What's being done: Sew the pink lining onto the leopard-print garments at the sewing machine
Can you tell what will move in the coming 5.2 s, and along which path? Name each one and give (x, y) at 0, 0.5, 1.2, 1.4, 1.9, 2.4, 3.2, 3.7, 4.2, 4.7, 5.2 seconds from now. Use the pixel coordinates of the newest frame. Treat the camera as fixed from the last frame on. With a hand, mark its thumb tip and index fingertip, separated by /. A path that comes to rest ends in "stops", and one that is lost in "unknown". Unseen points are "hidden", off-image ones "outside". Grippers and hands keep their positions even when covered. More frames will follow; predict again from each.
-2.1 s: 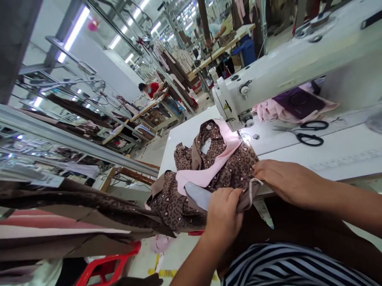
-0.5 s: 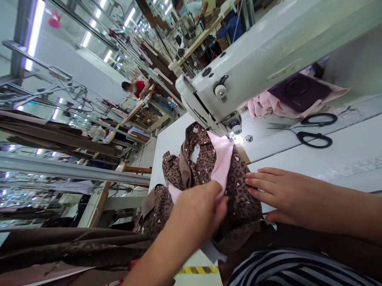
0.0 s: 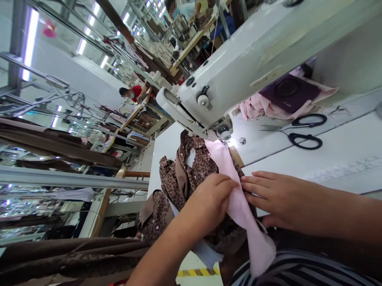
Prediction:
left hand: (229, 196)/(242, 194) (223, 193)/(238, 184) (224, 178)/(231, 174) (233, 179)/(239, 179) (237, 183)/(239, 175) (237, 185)/(242, 178) (236, 187)/(240, 186) (232, 188)/(233, 167) (229, 188)/(236, 178) (230, 187)/(238, 178) (231, 183)/(233, 165)
right hand: (254, 220)/(240, 200) (253, 224)/(238, 200) (254, 225)/(237, 201) (254, 226)/(238, 202) (254, 224)/(241, 196) (254, 223)/(250, 201) (251, 222)/(238, 192) (250, 225)/(238, 196) (246, 219)/(234, 198) (249, 216)/(236, 204) (248, 214)/(240, 208)

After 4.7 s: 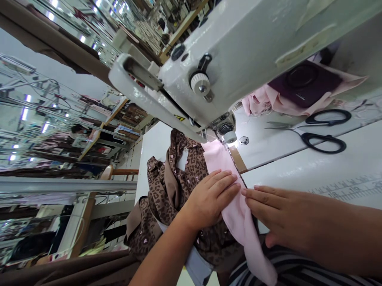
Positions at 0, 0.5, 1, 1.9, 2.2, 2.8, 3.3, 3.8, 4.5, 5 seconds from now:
leopard-print garment: (178, 197) (178, 196) (177, 196) (176, 196) (176, 194) (175, 180) (174, 186) (170, 177) (166, 173) (167, 197)
pink lining strip: (238, 210) (235, 207) (235, 207) (238, 207) (237, 205) (229, 194) (229, 194) (226, 184) (225, 176) (223, 186)
left hand: (232, 199)/(242, 187) (233, 192)/(234, 170) (231, 191)/(232, 167) (231, 192)/(233, 165) (230, 191)/(233, 165) (224, 174)/(229, 153) (223, 177)/(232, 162) (219, 165)/(226, 155) (218, 155)/(221, 152) (216, 236)/(220, 242)
right hand: (257, 237)/(239, 220) (257, 237)/(245, 224) (259, 237)/(247, 225) (256, 238)/(262, 233) (255, 238)/(259, 226) (240, 214)/(248, 203) (241, 208)/(245, 197) (236, 196)/(240, 183) (227, 172)/(228, 166) (235, 189)/(231, 192)

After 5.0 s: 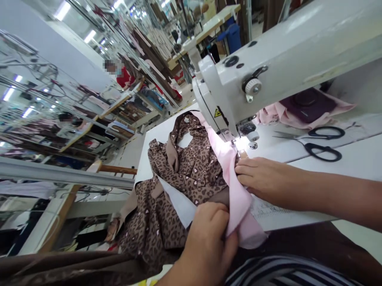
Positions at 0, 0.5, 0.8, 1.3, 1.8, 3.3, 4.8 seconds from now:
leopard-print garment: (179, 189) (172, 191) (174, 190) (183, 211) (186, 203) (179, 200) (183, 205)
pink lining strip: (234, 183) (219, 173) stops
left hand: (229, 228)/(232, 234) (203, 193)/(208, 185) (185, 191)/(192, 197) (280, 264)/(275, 264) (238, 205)/(243, 190) (233, 198)/(234, 196) (250, 212)/(250, 206)
right hand: (244, 187)/(240, 190) (236, 195)/(232, 192) (232, 188)/(233, 194) (255, 206)/(252, 208) (269, 244)/(254, 222) (250, 184)/(244, 194) (265, 197)/(253, 201)

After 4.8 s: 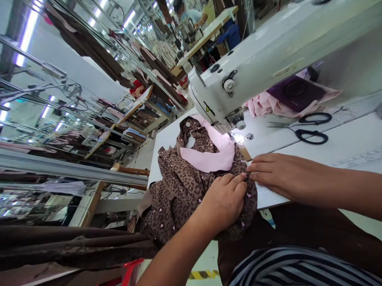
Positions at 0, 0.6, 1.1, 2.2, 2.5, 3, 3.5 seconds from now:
leopard-print garment: (188, 187) (192, 184) (191, 181) (200, 189) (201, 188) (194, 179) (192, 175)
pink lining strip: (216, 160) (216, 160) (216, 160) (217, 162) (216, 161) (246, 180) (244, 193)
left hand: (245, 191)/(246, 188) (251, 187)/(247, 189) (241, 186)/(245, 192) (201, 160)/(187, 157) (191, 150)/(173, 144) (242, 197)/(256, 180) (237, 177)/(239, 179)
right hand: (256, 178)/(248, 182) (242, 170)/(242, 175) (237, 171)/(243, 175) (254, 199)/(249, 187) (254, 205)/(250, 187) (261, 190)/(250, 186) (256, 193)/(249, 185)

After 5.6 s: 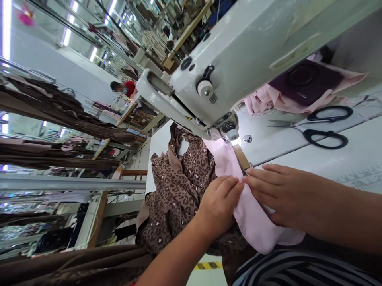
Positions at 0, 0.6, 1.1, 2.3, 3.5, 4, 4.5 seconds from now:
left hand: (239, 192)/(247, 182) (241, 192)/(252, 183) (244, 194)/(252, 187) (209, 165)/(221, 154) (223, 158)/(223, 150) (228, 162)/(224, 150) (224, 160)/(226, 152)
right hand: (255, 209)/(247, 194) (259, 201)/(263, 202) unknown

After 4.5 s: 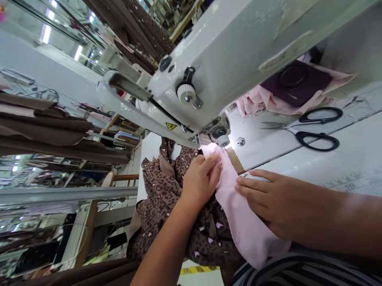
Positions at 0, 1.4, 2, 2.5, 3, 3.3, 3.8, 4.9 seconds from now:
leopard-print garment: (172, 203) (173, 197) (174, 197) (172, 199) (172, 195) (169, 188) (168, 187) (168, 190)
pink lining strip: (239, 208) (239, 209) (239, 209) (242, 208) (240, 204) (236, 193) (235, 190) (233, 192)
left hand: (217, 165)/(219, 156) (210, 167)/(218, 167) (218, 171)/(226, 168) (217, 177)/(230, 172) (218, 177)/(231, 169) (214, 169)/(226, 160) (218, 171)/(228, 168) (221, 172)/(228, 170)
right hand: (250, 219)/(240, 205) (249, 211)/(239, 198) (248, 212)/(240, 200) (250, 211)/(233, 196) (249, 206)/(233, 196) (246, 195)/(230, 186) (238, 187)/(230, 180) (242, 192)/(238, 188)

